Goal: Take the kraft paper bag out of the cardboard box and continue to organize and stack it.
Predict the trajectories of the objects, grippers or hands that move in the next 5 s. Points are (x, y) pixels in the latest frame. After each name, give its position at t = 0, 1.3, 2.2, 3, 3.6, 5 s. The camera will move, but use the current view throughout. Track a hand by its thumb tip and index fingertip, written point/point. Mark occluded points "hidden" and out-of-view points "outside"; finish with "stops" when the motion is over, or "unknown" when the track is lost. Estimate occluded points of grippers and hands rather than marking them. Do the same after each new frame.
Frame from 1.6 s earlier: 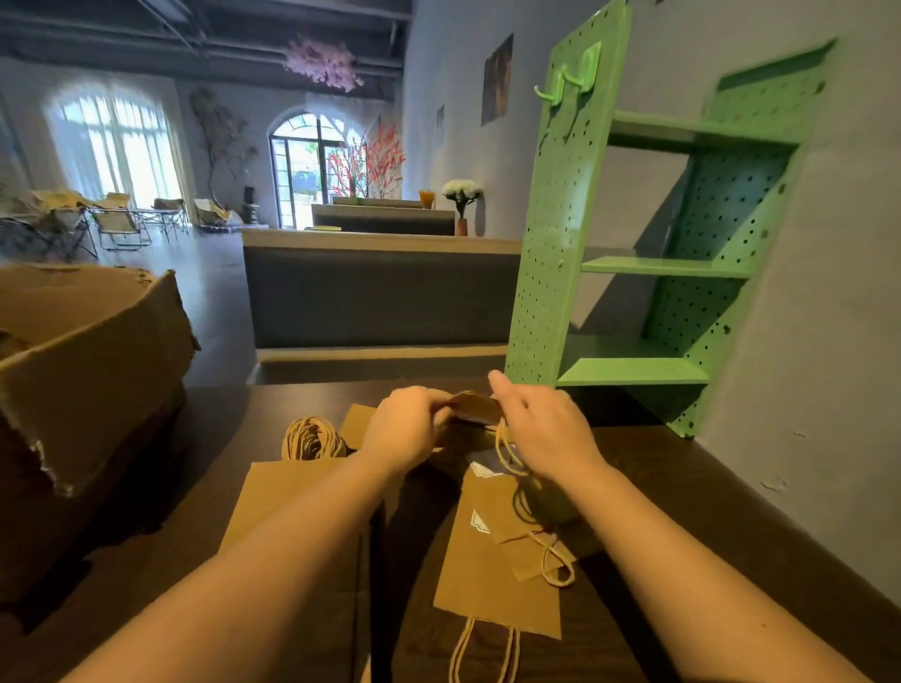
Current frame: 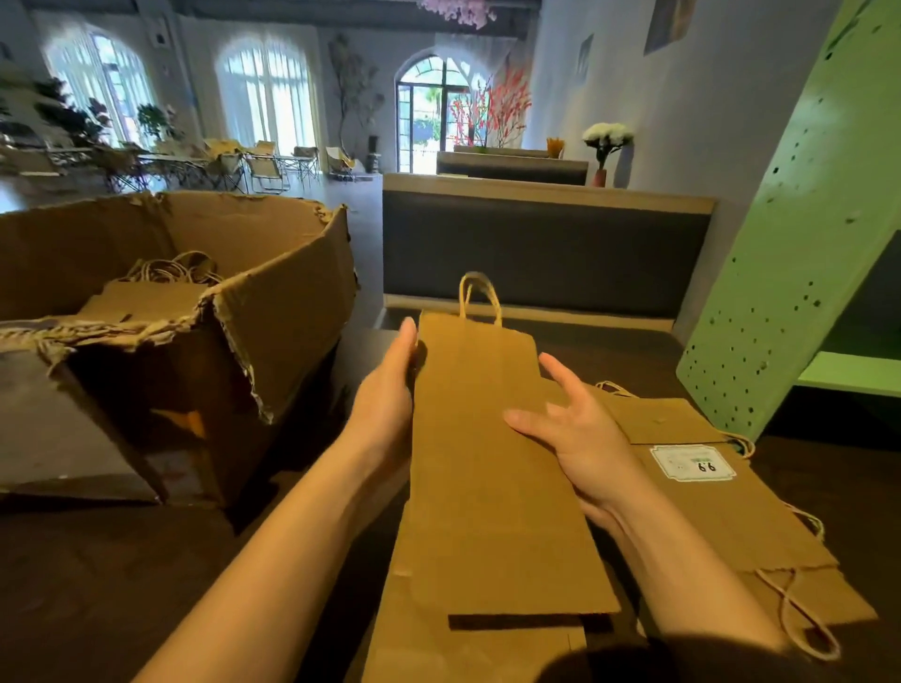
kraft paper bag: (493, 472) (482, 570) (482, 570) (482, 570) (482, 570) hidden
kraft paper bag: (704, 476) (704, 476) (682, 445) (485, 457) (518, 478) (477, 594)
left hand: (434, 330)/(471, 358) (488, 463)/(492, 466) (491, 470)/(499, 469) (448, 386)/(467, 367) (510, 468)/(528, 416) (444, 424)/(446, 419)
right hand: (501, 416)/(538, 352) (592, 446)/(592, 431) (625, 387)/(608, 378) (546, 460)/(530, 463) (598, 373)/(497, 394) (530, 449)/(542, 471)

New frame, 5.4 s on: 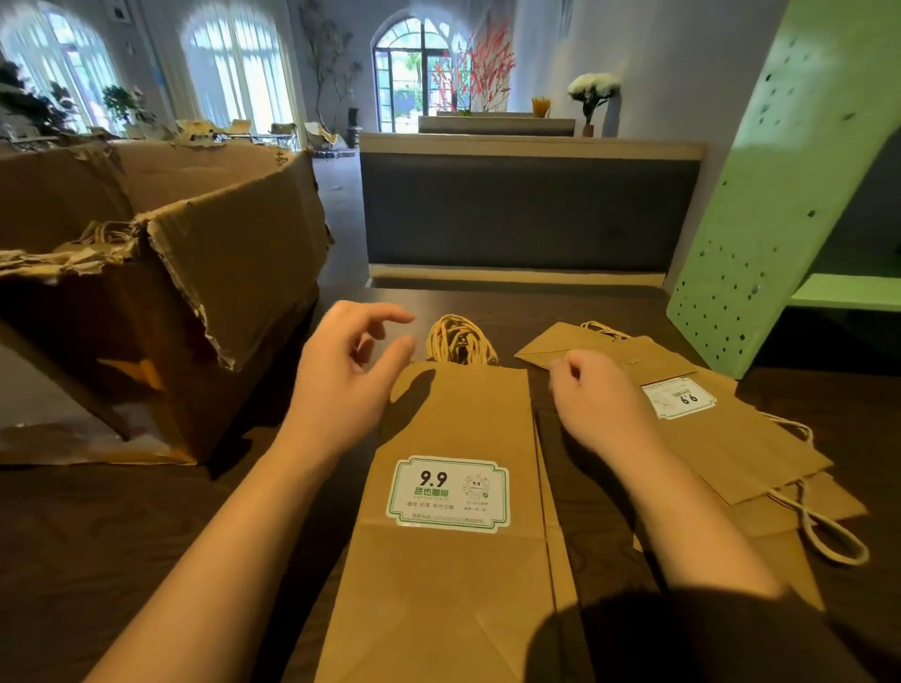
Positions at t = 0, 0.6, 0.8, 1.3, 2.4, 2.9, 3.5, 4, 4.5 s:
kraft paper bag: (704, 420) (724, 422) (722, 417) (586, 308) (470, 439) (447, 481) (452, 512) stops
left hand: (410, 335)/(415, 315) (472, 405)/(484, 411) (471, 407)/(483, 413) (438, 356)/(461, 361) (403, 311)/(428, 315) (398, 336)/(429, 327) (424, 354)/(434, 340) (459, 395)/(475, 395) (447, 372)/(467, 380)
right hand: (553, 356)/(553, 391) (633, 420)/(640, 379) (652, 394)/(645, 378) (590, 329)/(568, 298) (480, 346)/(498, 285) (503, 346)/(499, 315) (522, 356)/(518, 351) (580, 394)/(593, 385) (613, 340)/(597, 311)

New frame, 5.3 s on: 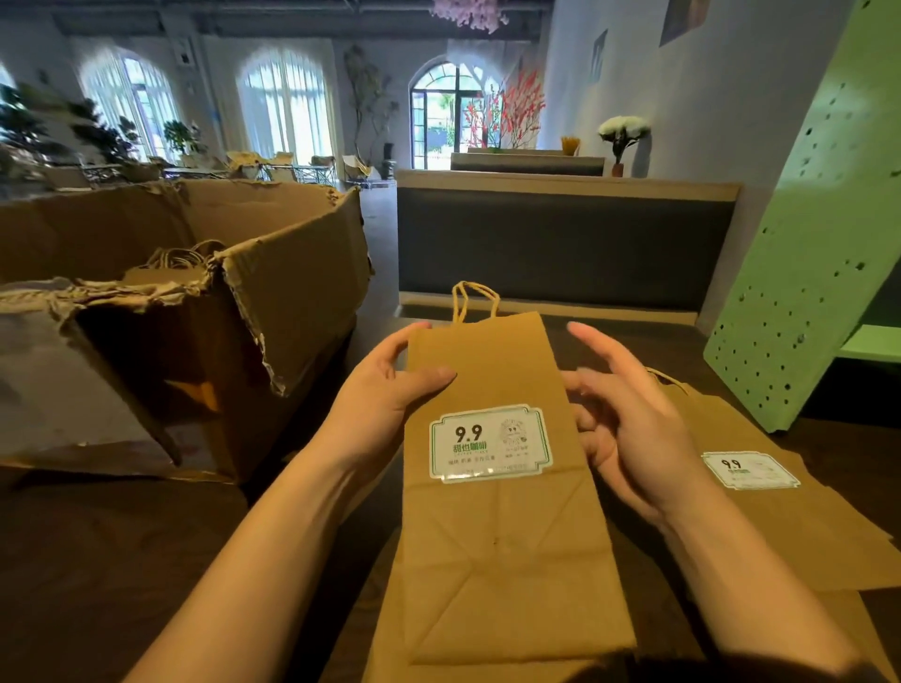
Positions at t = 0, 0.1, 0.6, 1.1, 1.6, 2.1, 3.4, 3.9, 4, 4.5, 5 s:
kraft paper bag: (500, 479) (486, 503) (493, 546) (493, 543) (493, 543) (493, 543) hidden hidden hidden hidden hidden
kraft paper bag: (767, 493) (767, 493) (767, 493) (767, 493) (782, 479) (735, 329) (511, 489) (491, 543) stops
kraft paper bag: hidden hidden hidden hidden (569, 363) (569, 363) (569, 363) (569, 363) (569, 363) (569, 363) (626, 405)
left hand: (453, 374)/(442, 329) (461, 389)/(447, 336) (473, 397)/(465, 381) (470, 387)/(477, 395) (475, 401)/(482, 408) (489, 420)/(489, 420) (443, 372)/(448, 343) (471, 405)/(469, 389) (470, 403)/(466, 388) (469, 402)/(476, 414) (479, 409)/(486, 419)
right hand: (572, 369)/(567, 326) (549, 386)/(550, 341) (542, 416)/(544, 389) (651, 445)/(678, 414) (699, 455)/(692, 441) (796, 338)/(798, 311) (531, 422)/(548, 332) (531, 413)/(539, 396) (555, 388)/(557, 388) (579, 444)/(568, 403) (596, 480)/(595, 409)

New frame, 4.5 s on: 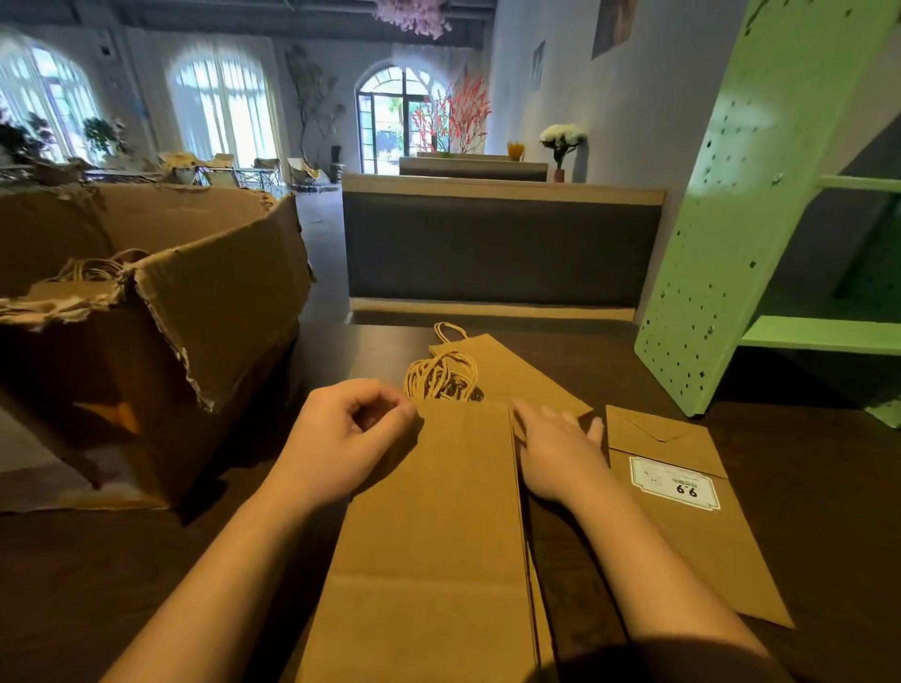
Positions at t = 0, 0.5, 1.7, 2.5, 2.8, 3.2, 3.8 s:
kraft paper bag: (514, 380) (541, 400) (425, 432) (438, 529) (429, 538) stops
kraft paper bag: (683, 504) (683, 504) (683, 504) (683, 504) (683, 504) (677, 491) (568, 385)
left hand: (409, 405)/(415, 416) (419, 411)/(425, 421) (372, 354)/(383, 341) (390, 396)/(399, 375) (399, 399)/(408, 397) (405, 404)/(415, 405) (410, 412)/(420, 414)
right hand: (522, 439)/(510, 400) (538, 472)/(536, 404) (478, 467)/(446, 386) (479, 410)/(474, 372) (529, 387)/(532, 375) (572, 471)/(599, 430) (555, 389)/(545, 356)

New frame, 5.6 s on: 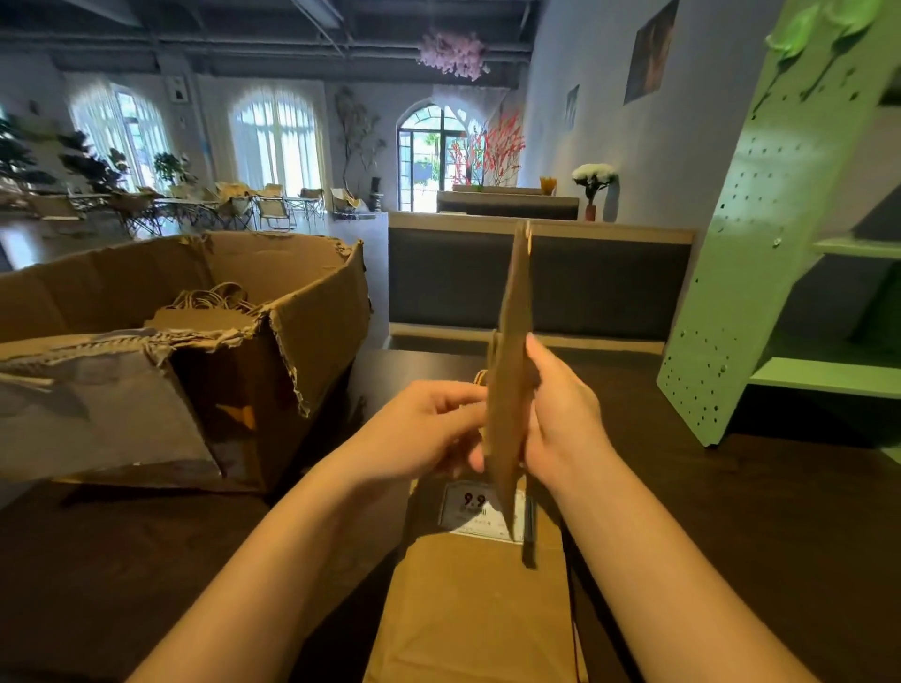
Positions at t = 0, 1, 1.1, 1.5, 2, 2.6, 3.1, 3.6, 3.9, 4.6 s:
kraft paper bag: (510, 373) (482, 542) (482, 542) (481, 526) (455, 459) (428, 378) (422, 366) (429, 368) (423, 366) (421, 353)
stack of kraft paper bags: (479, 594) (479, 594) (482, 558) (481, 540) (455, 468) (427, 385) (421, 373) (428, 373) (423, 371) (420, 364)
left hand: (497, 407)/(522, 410) (408, 487)/(408, 471) (394, 509)/(396, 485) (434, 503)/(435, 463) (417, 446)/(407, 421) (397, 375)/(409, 365) (367, 366)/(380, 364) (434, 448)/(416, 362) (454, 441)/(450, 385) (449, 418)/(435, 373)
right hand: (525, 338)/(512, 341) (547, 476)/(563, 452) (554, 489)/(569, 472) (524, 492)/(518, 464) (493, 438)/(492, 414) (462, 366)/(458, 353) (458, 360)/(448, 353) (465, 318)/(453, 334) (459, 320)/(445, 334) (456, 322)/(464, 324)

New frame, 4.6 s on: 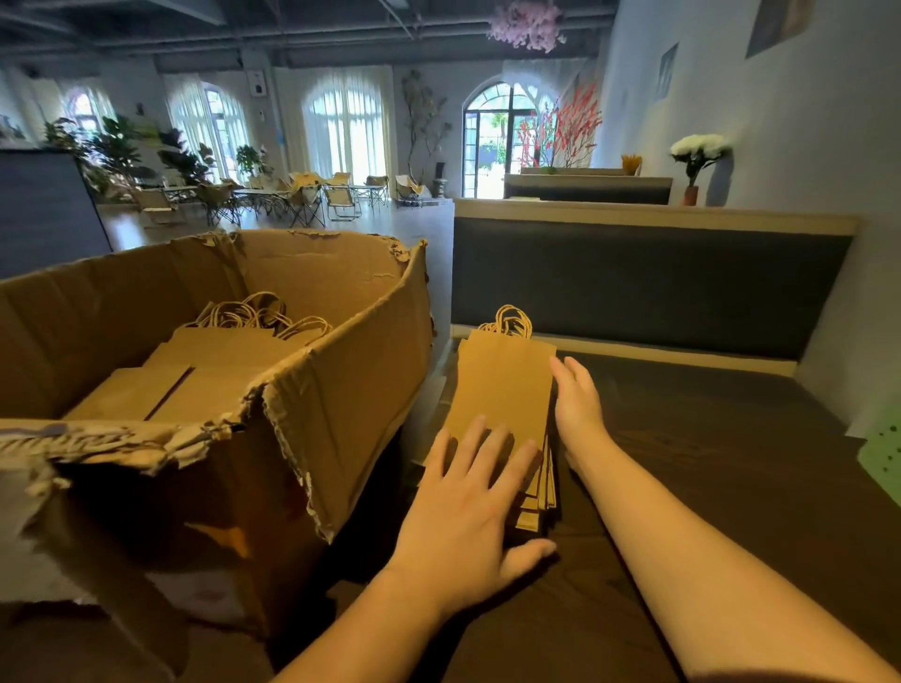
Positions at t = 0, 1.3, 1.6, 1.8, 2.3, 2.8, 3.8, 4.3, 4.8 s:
kraft paper bag: (500, 401) (486, 426) stops
stack of kraft paper bags: (498, 420) (484, 448) stops
bundle of kraft paper bags: (197, 373) (221, 369) (237, 368) (248, 367) (247, 370) (263, 372) (270, 355) (229, 142) outside
left hand: (548, 528)/(524, 444) (194, 408)/(160, 417) (203, 362)/(158, 375) (219, 351)/(161, 387) (241, 346)/(217, 356) (247, 380)/(223, 385) (259, 375)/(266, 367) (209, 152)/(210, 131) outside
right hand: (551, 359)/(559, 358) (275, 368)/(326, 344) (288, 365)/(328, 348) (295, 352)/(333, 345) (273, 359)/(325, 360) (280, 384)/(331, 363) (298, 373)/(320, 301) (228, 168)/(314, 152) outside

